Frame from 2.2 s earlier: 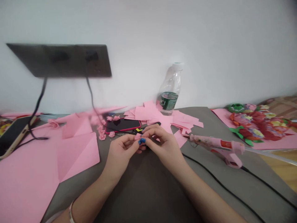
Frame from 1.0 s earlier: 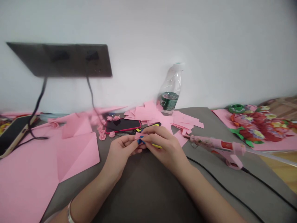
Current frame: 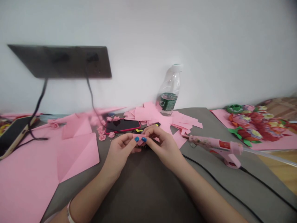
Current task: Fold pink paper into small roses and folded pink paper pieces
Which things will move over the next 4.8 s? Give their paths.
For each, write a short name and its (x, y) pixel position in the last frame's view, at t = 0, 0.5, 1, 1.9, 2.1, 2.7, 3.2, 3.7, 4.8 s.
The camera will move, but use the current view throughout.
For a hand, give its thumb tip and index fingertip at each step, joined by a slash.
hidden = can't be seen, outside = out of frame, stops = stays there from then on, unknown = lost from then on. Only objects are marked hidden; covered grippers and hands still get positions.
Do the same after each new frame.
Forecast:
small folded pink paper: (140, 139) (140, 140) (146, 144) (145, 144) (144, 138) (143, 140) stops
left hand: (141, 137)/(142, 138) (143, 140)/(143, 140) (146, 145)/(145, 147) (144, 145)/(136, 142) (138, 137)/(141, 139) (144, 143)/(142, 144) (142, 138)/(141, 145) (142, 138)/(141, 140) (141, 139)/(140, 139)
right hand: (145, 136)/(145, 139) (143, 136)/(145, 140) (146, 137)/(148, 143) (144, 145)/(141, 143) (144, 138)/(147, 139) (142, 137)/(143, 135) (141, 137)/(144, 137) (145, 138)/(144, 138) (141, 138)/(141, 136)

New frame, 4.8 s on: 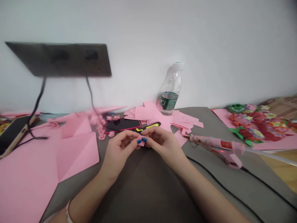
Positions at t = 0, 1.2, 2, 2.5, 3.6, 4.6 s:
left hand: (142, 138)/(140, 138) (145, 145)/(142, 148) (144, 141)/(142, 145) (144, 140)/(142, 142) (145, 143)/(142, 146) (144, 139)/(142, 140)
right hand: (141, 137)/(142, 135) (144, 141)/(145, 145) (145, 138)/(144, 141) (146, 140)/(141, 146) (145, 139)/(145, 141) (146, 139)/(139, 145)

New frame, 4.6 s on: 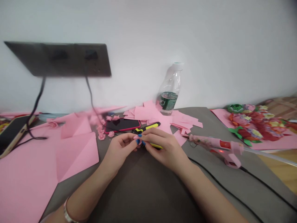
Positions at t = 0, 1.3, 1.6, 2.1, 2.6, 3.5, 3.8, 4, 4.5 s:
small folded pink paper: (138, 138) (139, 139) (140, 139) (140, 142) (143, 136) stops
left hand: (144, 139)/(142, 139) (140, 138)/(140, 140) (140, 140)/(141, 142) (137, 140)/(140, 142) (138, 140)/(145, 138) (141, 140)/(143, 136) (142, 141)/(144, 137) (140, 140)/(143, 138) (141, 140)/(139, 134)
right hand: (146, 139)/(139, 145) (144, 138)/(144, 140) (145, 138)/(145, 140) (144, 138)/(146, 140) (145, 133)/(145, 137) (144, 135)/(144, 137) (144, 135)/(145, 133) (143, 136)/(143, 133) (142, 137)/(143, 131)

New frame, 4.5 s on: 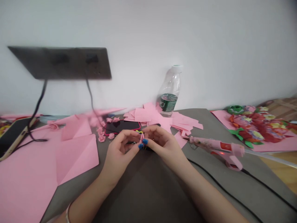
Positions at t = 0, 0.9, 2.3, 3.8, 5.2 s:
left hand: (141, 142)/(139, 136) (137, 141)/(140, 140) (134, 142)/(138, 144) (135, 149)/(135, 155) (139, 143)/(143, 137)
right hand: (142, 139)/(143, 133) (142, 140)/(142, 140) (144, 142)/(144, 144) (140, 148)/(143, 149) (145, 143)/(145, 145)

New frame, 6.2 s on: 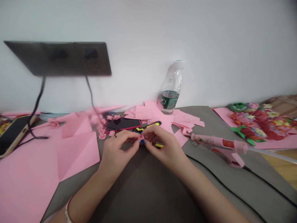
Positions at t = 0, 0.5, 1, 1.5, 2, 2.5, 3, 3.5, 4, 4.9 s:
small folded pink paper: (142, 138) (141, 138) (141, 138) (142, 141) (142, 139) (142, 138) (142, 138) (142, 143) (142, 144) (141, 137)
left hand: (137, 139)/(141, 138) (137, 138)/(141, 135) (136, 139)/(141, 140) (138, 139)/(141, 137) (141, 138)/(137, 133) (136, 140)/(141, 141) (137, 139)/(140, 139) (142, 141)/(133, 137) (141, 139)/(131, 134) (137, 137)/(139, 138)
right hand: (146, 140)/(143, 138) (145, 137)/(147, 141) (147, 138)/(146, 141) (147, 138)/(146, 141) (146, 138)/(145, 141) (148, 138)/(147, 143) (148, 139)/(145, 142) (145, 140)/(145, 143) (143, 140)/(145, 144) (143, 138)/(145, 139)

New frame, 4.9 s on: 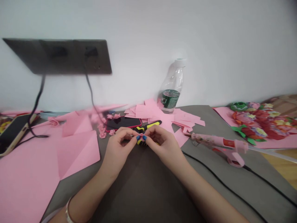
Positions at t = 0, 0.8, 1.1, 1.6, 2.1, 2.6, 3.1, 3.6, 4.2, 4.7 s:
right hand: (143, 137)/(145, 138) (143, 135)/(147, 136) (144, 134)/(147, 135) (145, 134)/(146, 134) (144, 134)/(146, 136) (145, 133)/(148, 136) (145, 134)/(149, 139) (142, 134)/(146, 137) (139, 138)/(146, 140) (138, 139)/(143, 140)

